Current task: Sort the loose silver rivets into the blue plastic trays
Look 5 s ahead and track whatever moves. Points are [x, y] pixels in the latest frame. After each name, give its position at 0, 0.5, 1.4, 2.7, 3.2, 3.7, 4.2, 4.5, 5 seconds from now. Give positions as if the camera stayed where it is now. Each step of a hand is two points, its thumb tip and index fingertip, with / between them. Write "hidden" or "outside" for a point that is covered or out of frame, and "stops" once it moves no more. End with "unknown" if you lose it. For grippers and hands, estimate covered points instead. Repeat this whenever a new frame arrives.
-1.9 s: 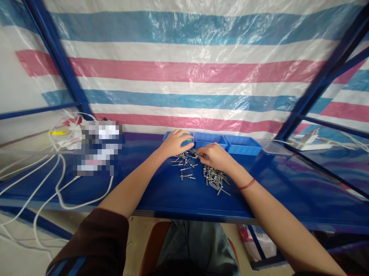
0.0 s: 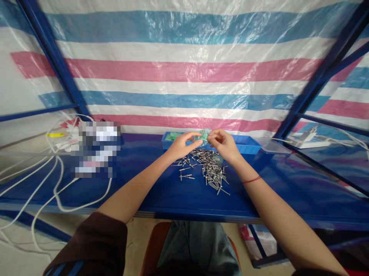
small green plastic bag: [204, 136] [169, 133] [185, 138] hidden hidden hidden hidden hidden hidden
small green plastic bag: [219, 161] [218, 160] [221, 152] [195, 138] [177, 137] hidden hidden hidden hidden
pile of silver rivets: [208, 166] [208, 166] [208, 166] [208, 166] [208, 166] [207, 165] [200, 164] [202, 164] [209, 166]
left hand: [200, 141]/[202, 136] [162, 130]/[164, 127] [183, 137]/[184, 134] [193, 134]/[191, 127] [170, 135]/[170, 134] [193, 163]/[194, 148] [198, 172]/[197, 157] [202, 173]/[200, 155] [204, 174]/[201, 154]
right hand: [206, 137]/[208, 136] [216, 160]/[229, 164] [223, 149]/[227, 147] [201, 147]/[199, 138] [209, 143]/[209, 133] [214, 188]/[212, 155] [203, 170]/[199, 161] [202, 167]/[199, 155] [208, 145]/[201, 143]

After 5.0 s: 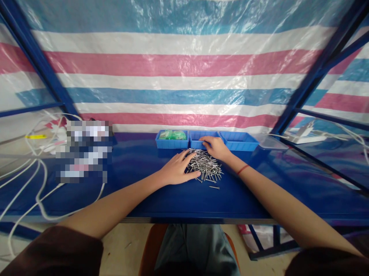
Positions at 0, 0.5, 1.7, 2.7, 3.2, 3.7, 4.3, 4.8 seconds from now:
single silver rivet: hidden hidden hidden [199, 153] [203, 151] [202, 149] [211, 132] hidden
long silver rivet: hidden hidden hidden [229, 197] [229, 197] [229, 197] [214, 174] [205, 159]
left hand: [200, 174]/[197, 153] [203, 185]/[202, 155] [196, 157]/[199, 154] [196, 158]/[200, 154] [201, 153]/[200, 152] [198, 151]/[200, 149] [218, 193]/[214, 183] [205, 162]/[207, 157]
right hand: [204, 143]/[197, 141] [208, 181]/[201, 156] [203, 171]/[204, 166] [203, 155]/[198, 154] [204, 150]/[205, 151] [203, 151]/[202, 149] [211, 136]/[210, 132] [209, 144]/[206, 144]

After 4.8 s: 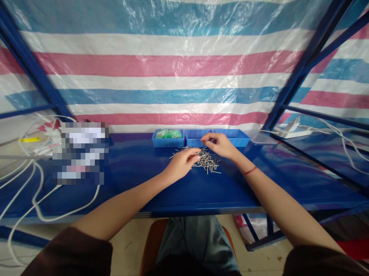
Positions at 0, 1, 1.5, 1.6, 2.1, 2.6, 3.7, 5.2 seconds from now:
long silver rivet: [199, 154] [191, 144] [205, 134] hidden hidden hidden hidden hidden
left hand: [200, 158]/[202, 153] [189, 147]/[188, 144] [196, 158]/[198, 158] [198, 164]/[201, 164] [197, 167]/[195, 166] [198, 165]/[195, 164] [192, 149]/[193, 148] [193, 161]/[191, 161]
right hand: [204, 142]/[200, 142] [194, 145]/[189, 146] [207, 133]/[207, 134] [207, 134]/[208, 133] [204, 141]/[202, 144] [201, 146]/[199, 150] [192, 146]/[190, 145] [197, 145]/[196, 148]

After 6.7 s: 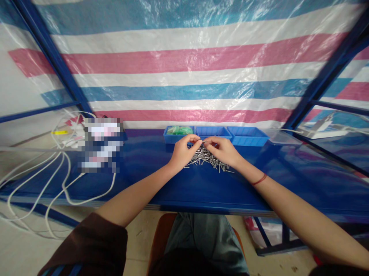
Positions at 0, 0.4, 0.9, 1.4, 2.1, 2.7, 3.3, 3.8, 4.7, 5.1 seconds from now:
single silver rivet: [203, 142] [203, 140] [219, 124] hidden hidden hidden hidden hidden hidden hidden
single silver rivet: hidden hidden hidden hidden [203, 141] [204, 140] [217, 131] hidden hidden hidden
left hand: [200, 142]/[200, 140] [200, 142]/[200, 140] [204, 150]/[205, 150] [212, 161]/[214, 161] [203, 144]/[203, 144] [202, 142]/[202, 139] [204, 153]/[208, 152] [203, 155]/[204, 153] [202, 141]/[202, 141] [201, 140]/[201, 138]
right hand: [204, 144]/[202, 147] [204, 142]/[202, 142] [220, 128]/[219, 126] [217, 133]/[214, 130] [204, 141]/[204, 142] [207, 140]/[203, 141] [217, 132]/[218, 132] [208, 148]/[207, 150] [206, 142]/[203, 142] [205, 140]/[205, 140]

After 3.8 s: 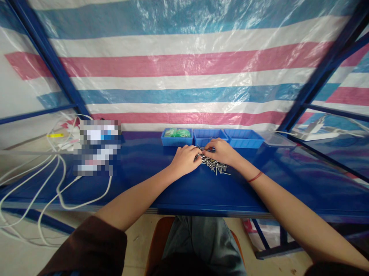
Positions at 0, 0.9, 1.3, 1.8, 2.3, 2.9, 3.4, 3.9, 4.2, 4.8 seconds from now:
single silver rivet: hidden [200, 143] [200, 141] [213, 130] hidden hidden hidden hidden hidden hidden
single silver rivet: hidden hidden hidden hidden hidden hidden hidden [202, 147] [201, 146] [217, 131]
left hand: [200, 157]/[201, 155] [199, 143]/[199, 144] [198, 143]/[198, 141] [197, 144]/[200, 140] [197, 148]/[201, 146] [197, 154]/[202, 151] [207, 162]/[207, 156] [204, 150]/[205, 151] [203, 149]/[204, 150] [201, 151]/[203, 151]
right hand: [205, 151]/[205, 153] [203, 145]/[200, 145] [202, 143]/[201, 143] [212, 132]/[212, 135] [216, 156]/[212, 157] [219, 156]/[214, 158] [215, 156]/[211, 158] [202, 147]/[203, 148] [204, 147]/[202, 147] [218, 131]/[218, 135]

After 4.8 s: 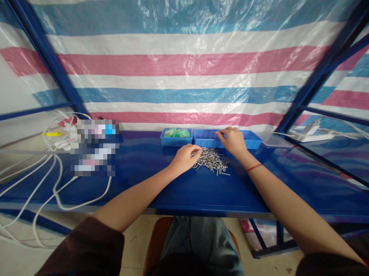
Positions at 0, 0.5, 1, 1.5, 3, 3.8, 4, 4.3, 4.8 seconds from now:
single silver rivet: hidden hidden hidden hidden hidden [205, 152] [203, 149] [202, 148] [202, 144]
right hand: [217, 132]/[217, 135] [210, 171]/[214, 171] [210, 163]/[211, 164] [202, 147]/[203, 147] [212, 169]/[213, 170] [209, 158]/[209, 159] [206, 151]/[205, 150] [203, 146]/[203, 148] [207, 144]/[204, 146]

